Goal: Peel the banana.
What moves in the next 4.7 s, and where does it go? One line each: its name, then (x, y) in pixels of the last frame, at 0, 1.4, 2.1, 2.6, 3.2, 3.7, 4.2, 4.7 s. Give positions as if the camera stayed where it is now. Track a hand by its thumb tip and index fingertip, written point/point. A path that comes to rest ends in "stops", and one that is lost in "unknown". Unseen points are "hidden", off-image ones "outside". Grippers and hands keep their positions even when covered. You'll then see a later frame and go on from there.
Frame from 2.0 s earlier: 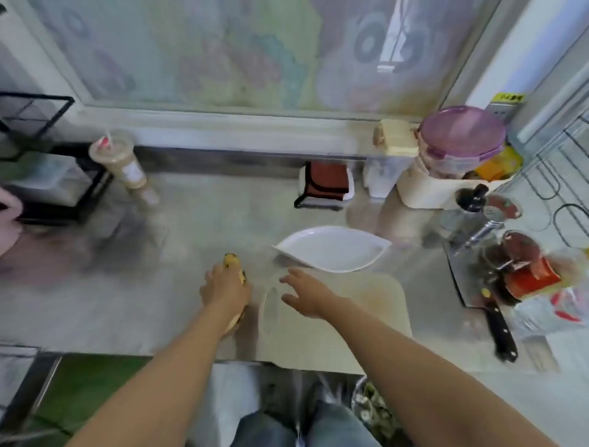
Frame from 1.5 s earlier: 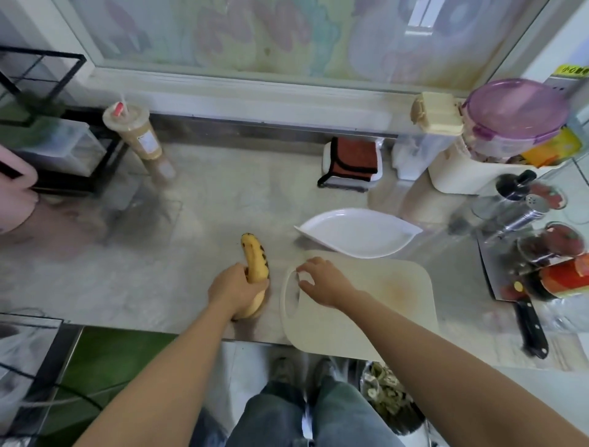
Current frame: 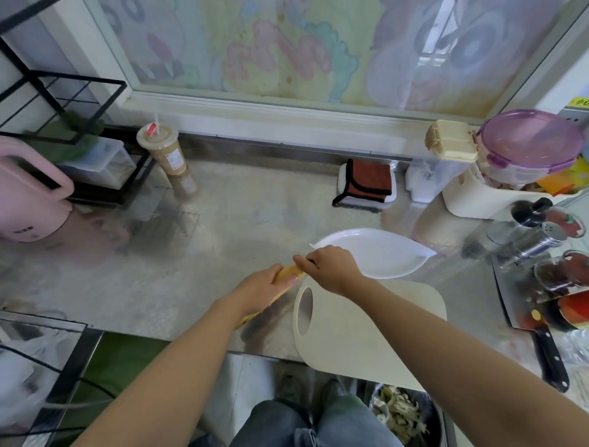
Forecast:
banana: (279, 279) (287, 257) (293, 263) (295, 266) (304, 271) (308, 268) (308, 268) (301, 259)
left hand: (296, 272)/(285, 284) (304, 261)/(283, 261) (309, 267)/(297, 253) (313, 271)/(300, 256) (326, 271)/(304, 257) (329, 270)/(303, 259) (322, 268)/(304, 265) (312, 257)/(297, 260)
right hand: (297, 254)/(322, 273) (296, 238)/(293, 249) (311, 249)/(306, 253) (317, 256)/(315, 259) (325, 254)/(338, 259) (327, 252)/(332, 259) (328, 247)/(332, 261) (316, 236)/(311, 243)

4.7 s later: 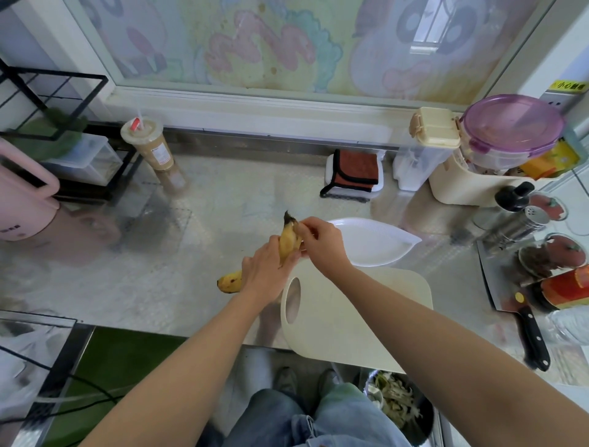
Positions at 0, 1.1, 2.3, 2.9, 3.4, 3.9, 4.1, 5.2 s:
banana: (285, 249) (261, 245) (253, 241) (287, 239) (288, 238) (246, 233) (241, 237) (283, 255)
yellow banana peel: hidden (273, 241) (270, 264) (285, 296) (284, 296) (274, 262) (274, 262) (286, 294)
left hand: (297, 246)/(282, 250) (250, 221)/(251, 219) (222, 210)/(247, 212) (284, 227)/(284, 234) (283, 228)/(285, 233) (222, 207)/(232, 209) (211, 211)/(226, 211) (292, 227)/(285, 230)
right hand: (300, 226)/(295, 233) (306, 240)/(301, 248) (282, 268)/(293, 271) (293, 218)/(292, 228) (297, 220)/(292, 228) (326, 263)/(324, 265) (330, 264)/(335, 271) (293, 219)/(288, 232)

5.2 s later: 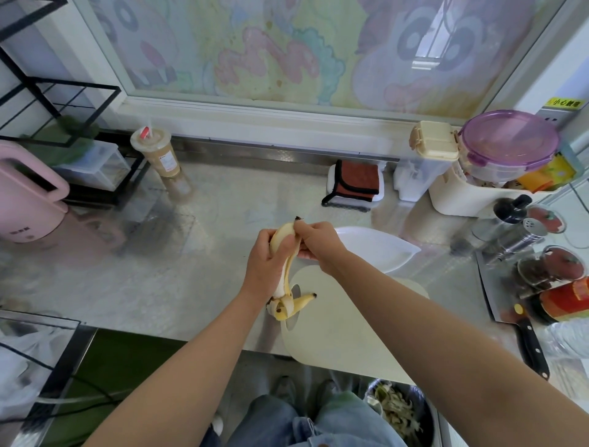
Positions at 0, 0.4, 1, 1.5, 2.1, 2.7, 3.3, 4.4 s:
banana: (284, 261) (281, 261) (259, 226) (240, 237) (245, 233) (259, 245) (247, 246) (242, 235)
yellow banana peel: (286, 300) (293, 294) (284, 265) (278, 266) (285, 260) (290, 263) (279, 262) (281, 262)
left hand: (293, 234)/(287, 237) (278, 227)/(283, 238) (265, 220)/(272, 227) (256, 231)/(250, 234) (258, 225)/(253, 231) (251, 228)/(251, 234) (240, 225)/(243, 232) (252, 232)/(242, 227)
right hand: (294, 226)/(289, 239) (291, 233)/(284, 236) (296, 237)/(294, 240) (307, 242)/(294, 245) (274, 237)/(279, 252) (293, 236)/(299, 249) (275, 235)/(276, 253) (289, 239)/(291, 247)

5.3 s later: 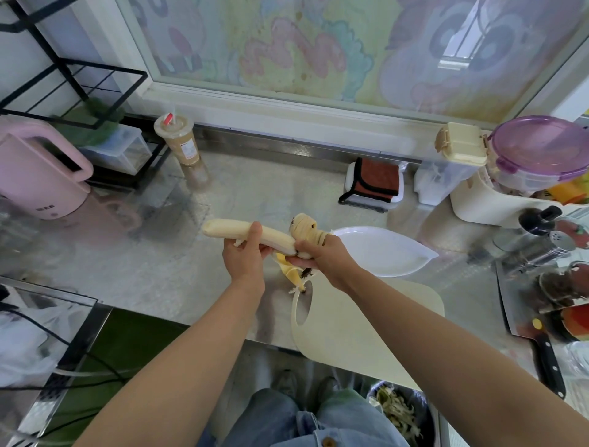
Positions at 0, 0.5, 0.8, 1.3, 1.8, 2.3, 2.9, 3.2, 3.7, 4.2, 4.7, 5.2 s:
banana: (252, 231) (254, 233) (250, 238) (245, 242) (203, 233) (206, 242) (211, 244) (259, 255) (312, 271) (313, 263) (318, 258) (330, 253)
yellow banana peel: (298, 251) (301, 251) (296, 252) (285, 241) (247, 203) (258, 272) (238, 267) (257, 263) stops
left hand: (256, 224)/(245, 225) (262, 227)/(251, 227) (258, 230)/(252, 233) (251, 231)/(257, 236) (212, 226)/(214, 230) (215, 238)/(215, 240) (219, 241)/(219, 243) (268, 254)/(261, 252) (293, 258)/(294, 263) (260, 260)/(260, 257) (254, 260)/(248, 258) (308, 265)/(303, 260)
right hand: (291, 248)/(295, 250) (295, 246)/(296, 247) (297, 247)/(296, 246) (294, 246)/(291, 242) (271, 207)/(266, 201) (280, 273)/(288, 271) (271, 282)/(281, 269) (293, 238)/(290, 244) (306, 240)/(309, 246) (309, 231)/(315, 242) (322, 232)/(321, 241) (335, 226)/(333, 238)

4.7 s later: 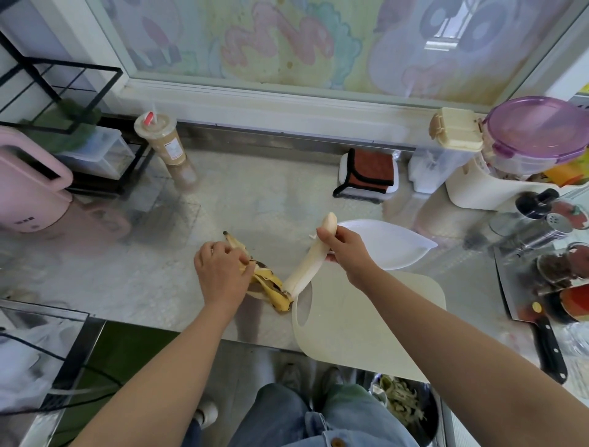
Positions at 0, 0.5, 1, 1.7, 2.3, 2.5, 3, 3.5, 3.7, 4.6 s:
banana: (316, 256) (328, 251) (314, 256) (315, 280) (313, 281) (314, 281) (319, 288) (325, 283) (332, 286) (356, 289)
left hand: (250, 262)/(244, 260) (307, 265)/(301, 260) (284, 268)/(283, 268) (250, 246)/(249, 251) (300, 258)/(305, 255) (302, 263)/(304, 263) (249, 265)/(249, 268) (268, 272)/(248, 263) (267, 274)/(238, 269) (297, 260)/(294, 275)
right hand: (319, 229)/(318, 238) (332, 223)/(330, 235) (316, 223)/(324, 236) (301, 249)/(306, 252) (299, 239)/(300, 256) (298, 241)/(312, 245) (302, 249)/(309, 257) (314, 243)/(320, 256) (321, 245)/(328, 258) (357, 248)/(364, 264)

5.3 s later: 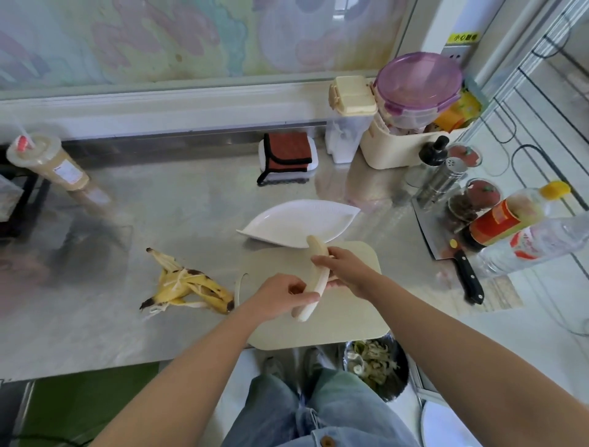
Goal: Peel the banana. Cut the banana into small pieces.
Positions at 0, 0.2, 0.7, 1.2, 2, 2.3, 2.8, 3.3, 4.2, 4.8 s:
banana: (318, 277) (306, 276) (269, 270) (295, 277) (335, 272) (336, 271) (326, 274) (327, 275) (325, 278) (320, 275)
black-handled cleaver: (445, 241) (445, 241) (445, 241) (445, 241) (445, 241) (445, 241) (436, 250) (379, 234) (335, 284) (329, 284)
left hand: (318, 297)/(307, 299) (313, 294)/(307, 288) (298, 269)/(293, 280) (297, 283)/(292, 265) (339, 280)/(336, 265) (339, 281)/(336, 266) (328, 292)/(316, 267) (314, 289)/(302, 284) (314, 297)/(302, 294) (308, 290)/(298, 290)
right hand: (311, 259)/(311, 257) (297, 256)/(296, 257) (299, 285)/(291, 269) (316, 284)/(307, 272) (432, 269)/(443, 255) (449, 270)/(461, 256) (438, 276)/(463, 268) (386, 254)/(390, 262) (359, 308)/(365, 312) (352, 307)/(358, 310)

